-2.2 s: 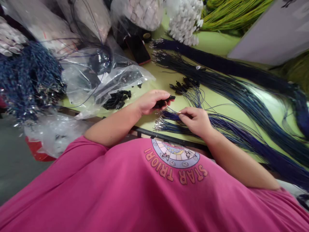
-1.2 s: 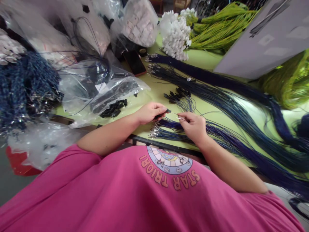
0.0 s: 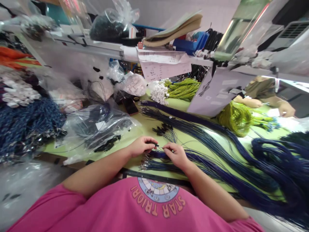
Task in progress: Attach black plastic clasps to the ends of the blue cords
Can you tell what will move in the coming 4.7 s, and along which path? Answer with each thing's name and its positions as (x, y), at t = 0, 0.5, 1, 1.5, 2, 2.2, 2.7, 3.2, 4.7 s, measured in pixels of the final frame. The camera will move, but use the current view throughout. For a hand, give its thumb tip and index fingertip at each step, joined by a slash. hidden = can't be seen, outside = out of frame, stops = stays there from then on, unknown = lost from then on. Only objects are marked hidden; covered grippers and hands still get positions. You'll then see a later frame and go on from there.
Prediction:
handful of black plastic clasps: (152, 144) (152, 143) (152, 143) (153, 146) (147, 137) (147, 141) (146, 140) (147, 140) (151, 144)
blue cord: (162, 148) (162, 147) (163, 146) (161, 150) (175, 138) hidden hidden hidden hidden
left hand: (157, 147)/(157, 144) (158, 146)/(157, 143) (157, 145)/(157, 142) (158, 150)/(158, 148) (153, 141)/(152, 135) (151, 142)/(151, 136) (153, 138)/(152, 135) (152, 139)/(154, 137) (156, 147)/(157, 144)
right hand: (165, 149)/(162, 152) (165, 148)/(162, 150) (165, 147)/(163, 150) (163, 150)/(161, 154) (176, 137)/(175, 142) (185, 133)/(186, 132) (162, 155)/(160, 156) (160, 163)/(159, 166) (162, 149)/(162, 154)

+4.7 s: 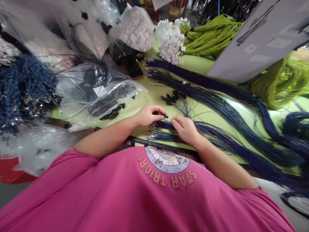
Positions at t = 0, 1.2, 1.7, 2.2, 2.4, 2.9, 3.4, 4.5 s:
left hand: (165, 118)/(166, 115) (165, 122)/(166, 119) (165, 120)/(165, 117) (164, 122)/(166, 120) (164, 119)/(166, 117) (158, 122)/(161, 121) (163, 121)/(164, 119) (165, 120)/(165, 117)
right hand: (172, 121)/(171, 125) (170, 121)/(170, 126) (169, 122)/(169, 124) (169, 122)/(169, 127) (169, 121)/(169, 124) (171, 122)/(169, 125) (172, 121)/(170, 117) (174, 121)/(172, 124)

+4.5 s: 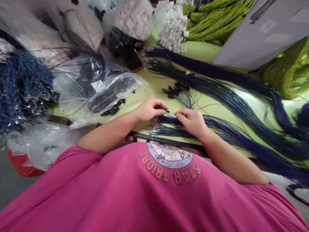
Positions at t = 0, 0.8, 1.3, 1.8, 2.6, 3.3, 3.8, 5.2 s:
handful of black plastic clasps: (160, 108) (161, 109) (159, 105) (153, 103) (153, 103) (159, 106) (159, 105) (156, 104)
blue cord: (173, 114) (172, 114) (175, 113) (189, 101) hidden hidden hidden hidden
blue cord: hidden hidden hidden hidden hidden (170, 117) (176, 111) (171, 115)
left hand: (167, 114)/(167, 110) (167, 115)/(168, 112) (165, 107)/(166, 104) (157, 104)/(158, 98) (163, 101)/(161, 99) (165, 111)/(167, 107) (165, 109)/(167, 106) (162, 109)/(164, 107)
right hand: (177, 115)/(175, 118) (173, 115)/(173, 119) (180, 117)/(180, 120) (193, 104)/(193, 96) (168, 129)/(168, 131) (173, 120)/(169, 120) (180, 113)/(177, 114) (175, 119)/(173, 120)

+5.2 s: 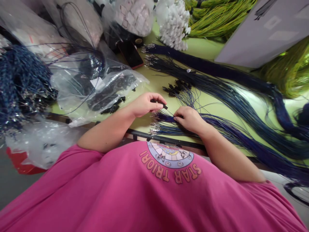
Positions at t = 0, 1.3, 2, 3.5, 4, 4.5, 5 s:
handful of black plastic clasps: (157, 102) (158, 104) (159, 103) (161, 108) (158, 102) (150, 99) (147, 98)
blue cord: (171, 114) (176, 111) (175, 111) (173, 114) (175, 110) (200, 101) hidden
left hand: (163, 108)/(165, 105) (165, 109)/(166, 106) (165, 108)/(166, 105) (167, 113)/(168, 110) (166, 108)/(166, 104) (154, 96)/(156, 90) (152, 87)/(153, 89)
right hand: (175, 117)/(174, 118) (181, 111)/(178, 111) (180, 112)/(175, 112) (175, 113)/(172, 116) (179, 113)/(179, 118) (206, 94)/(202, 98) (198, 99)/(197, 91)

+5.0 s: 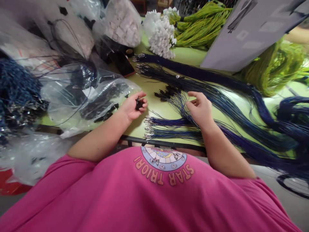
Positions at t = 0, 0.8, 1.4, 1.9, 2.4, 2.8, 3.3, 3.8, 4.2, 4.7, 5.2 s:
handful of black plastic clasps: (139, 104) (145, 100) (152, 106) (151, 108) (152, 111) (152, 110) (151, 112) (147, 112) (148, 111) (151, 110) (151, 110)
blue cord: hidden hidden (154, 139) (164, 116) (167, 113) (167, 115) (163, 119) (162, 119) (166, 112) (165, 116) (164, 117)
left hand: (143, 93)/(144, 95) (147, 95)/(149, 97) (155, 105)/(153, 105) (158, 112)/(158, 112) (160, 117)/(158, 113) (159, 117)/(158, 112) (159, 118)/(159, 116) (154, 120)/(156, 117) (155, 120)/(157, 116) (158, 116)/(158, 113) (159, 116)/(158, 113)
right hand: (187, 102)/(186, 95) (164, 131)/(164, 132) (159, 141)/(158, 143) (168, 117)/(164, 118) (172, 114)/(168, 115) (171, 116)/(167, 116) (166, 119)/(163, 121) (169, 119)/(167, 122) (170, 115)/(168, 113) (170, 117)/(167, 120) (168, 118)/(167, 122)

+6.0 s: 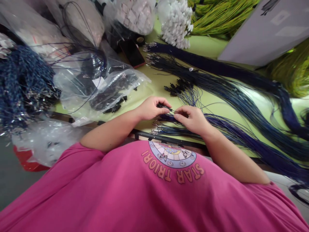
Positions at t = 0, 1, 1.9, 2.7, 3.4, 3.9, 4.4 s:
handful of black plastic clasps: (162, 106) (155, 97) (163, 101) (165, 107) (165, 110) (158, 108) (158, 110)
blue cord: hidden hidden hidden (178, 111) (175, 114) (174, 114) (171, 116)
left hand: (170, 112)/(170, 109) (166, 101)/(164, 99) (165, 108)/(165, 102) (170, 111)/(172, 108) (172, 114)/(172, 110) (162, 114)/(166, 111) (160, 116)/(165, 115)
right hand: (175, 115)/(175, 118) (170, 126)/(171, 128) (172, 126)/(170, 128) (182, 112)/(178, 115) (179, 114)/(175, 118) (180, 112)/(176, 111) (175, 118)/(173, 118)

